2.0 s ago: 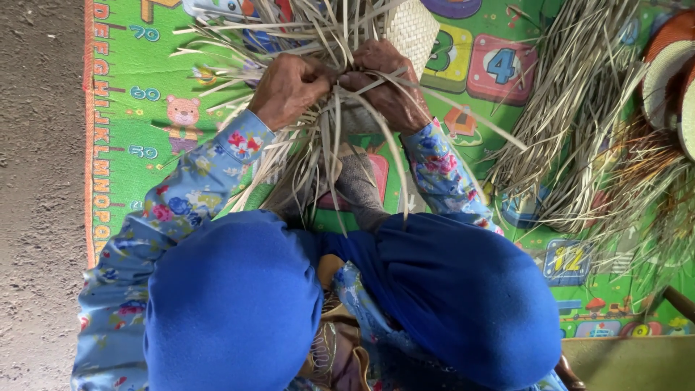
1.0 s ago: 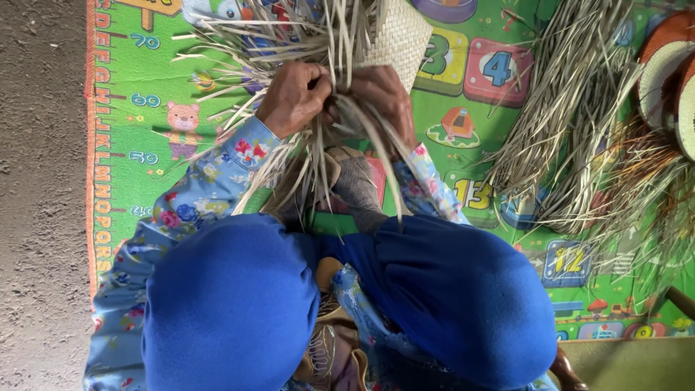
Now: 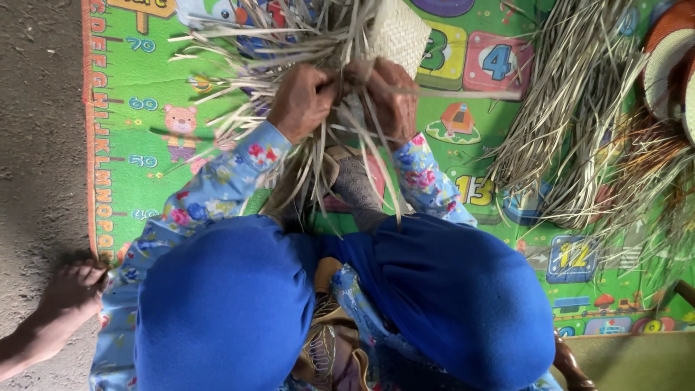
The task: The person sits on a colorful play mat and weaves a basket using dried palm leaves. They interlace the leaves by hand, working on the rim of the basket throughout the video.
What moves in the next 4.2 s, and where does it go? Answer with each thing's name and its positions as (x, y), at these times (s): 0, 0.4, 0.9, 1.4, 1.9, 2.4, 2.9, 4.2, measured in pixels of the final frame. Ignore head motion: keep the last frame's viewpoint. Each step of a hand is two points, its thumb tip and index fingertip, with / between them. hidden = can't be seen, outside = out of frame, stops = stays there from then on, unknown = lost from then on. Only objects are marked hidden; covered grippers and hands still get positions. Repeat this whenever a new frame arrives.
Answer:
partly woven palm leaf basket: (364, 59) (364, 58) (360, 58) (361, 62) (362, 65) (356, 69) (353, 60) (359, 41)
left hand: (348, 78)/(332, 100) (335, 75)/(343, 81) (340, 75)/(328, 91) (337, 73)/(334, 85) (342, 76)/(315, 93) (338, 77)/(321, 90) (340, 71)/(322, 96) (348, 66)/(338, 63)
right hand: (344, 85)/(346, 70) (347, 78)/(351, 71) (354, 77)/(356, 59) (357, 91)/(356, 81) (339, 96)/(348, 75) (366, 50)/(359, 55) (343, 71)/(345, 64) (348, 73)/(340, 50)

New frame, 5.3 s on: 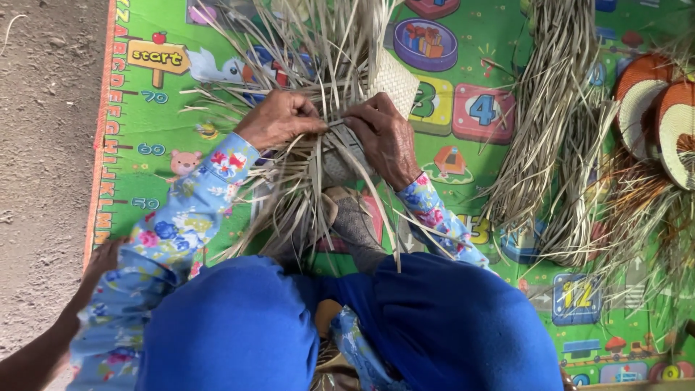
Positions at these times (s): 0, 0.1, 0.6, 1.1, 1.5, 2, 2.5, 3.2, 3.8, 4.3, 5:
left hand: (328, 127)/(316, 125) (328, 128)/(318, 135) (322, 129)/(321, 146) (316, 139)/(296, 142) (320, 132)/(313, 148) (318, 132)/(327, 133) (323, 130)/(337, 133) (330, 134)/(329, 144) (328, 135)/(333, 140) (330, 137)/(333, 146) (331, 131)/(334, 140)
right hand: (346, 118)/(344, 114) (344, 120)/(343, 116) (364, 134)/(366, 120) (373, 104)/(370, 92) (339, 129)/(337, 124) (331, 140)/(330, 125) (332, 123)/(329, 113) (327, 127)/(327, 121) (326, 128)/(336, 98) (338, 126)/(342, 112) (337, 122)/(336, 120)

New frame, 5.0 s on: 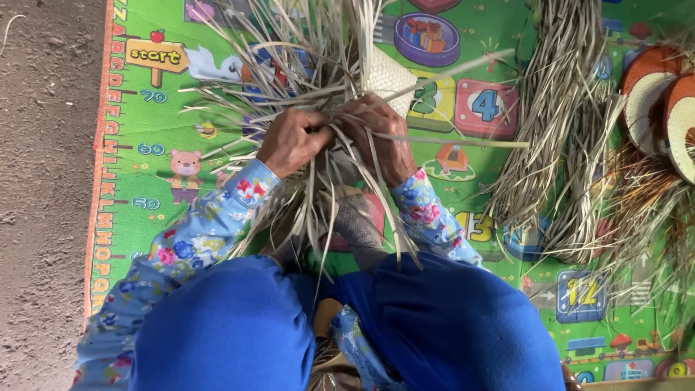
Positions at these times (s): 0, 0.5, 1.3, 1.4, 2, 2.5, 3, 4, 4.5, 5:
partly woven palm leaf basket: (356, 103) (355, 101) (354, 99) (353, 100) (355, 102) (355, 98) (352, 99) (351, 122) (352, 115) outside
left hand: (332, 128)/(336, 137) (325, 126)/(315, 143) (337, 128)/(345, 122) (338, 127)/(347, 121) (337, 136)/(323, 150) (345, 127)/(347, 119) (336, 103)/(302, 129) (274, 13)/(270, 37) (346, 111)/(338, 124) outside
right hand: (338, 119)/(337, 117) (340, 145)/(339, 128) (353, 124)/(356, 105) (358, 125)/(358, 115) (337, 124)/(344, 111) (351, 110)/(347, 114) (351, 154)/(349, 146) (349, 178)/(337, 165) (339, 193)/(323, 175) (322, 72)/(323, 62)

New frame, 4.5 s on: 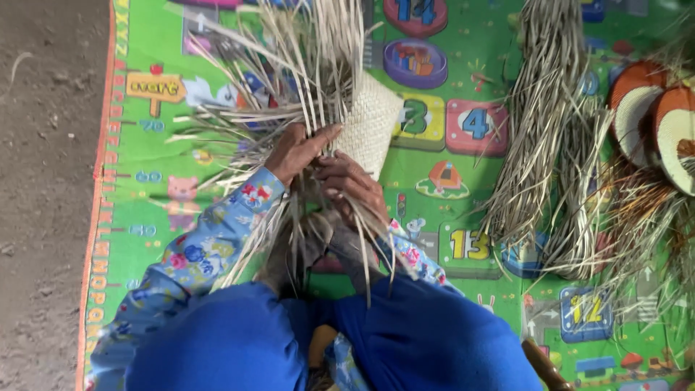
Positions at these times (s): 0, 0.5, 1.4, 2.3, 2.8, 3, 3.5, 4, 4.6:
partly woven palm leaf basket: (345, 130) (355, 12) (333, 70) (326, 100) (318, 113) (319, 112) (328, 98) stops
left hand: (340, 127)/(334, 140) outside (317, 96)/(318, 93) (303, 128)/(287, 106) (314, 107)/(301, 96) (316, 96)/(308, 94) (296, 112)/(282, 111) (289, 110)/(285, 121) (290, 113)/(296, 112)
right hand: (335, 202)/(320, 187) (315, 92)/(316, 83) (359, 143)/(342, 128) (296, 120)/(294, 116) (300, 97)/(302, 92) (310, 92)/(300, 72) (326, 118)/(313, 107) (322, 127)/(312, 103) (318, 112)/(315, 99)

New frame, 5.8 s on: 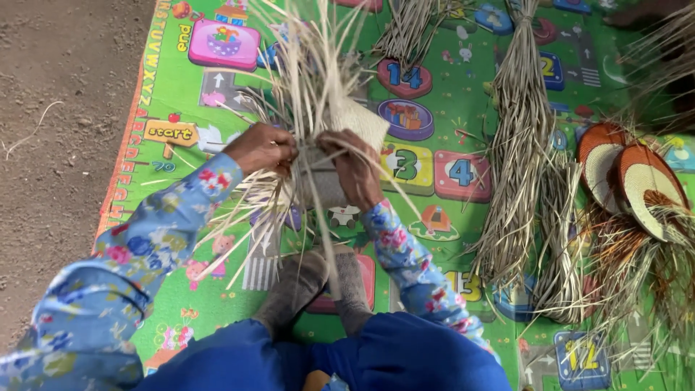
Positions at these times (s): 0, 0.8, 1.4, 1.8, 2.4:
partly woven palm leaf basket: (331, 147) (319, 150) (318, 147) (317, 145) (308, 153)
left hand: (293, 152)/(293, 157) (289, 180)/(294, 177) (296, 182)/(300, 176) (299, 183)/(294, 175) (289, 181)/(299, 181)
right hand: (322, 144)/(318, 142) (308, 178)/(306, 172) (288, 173)/(280, 165) (285, 174)/(290, 175) (294, 190)/(286, 187)

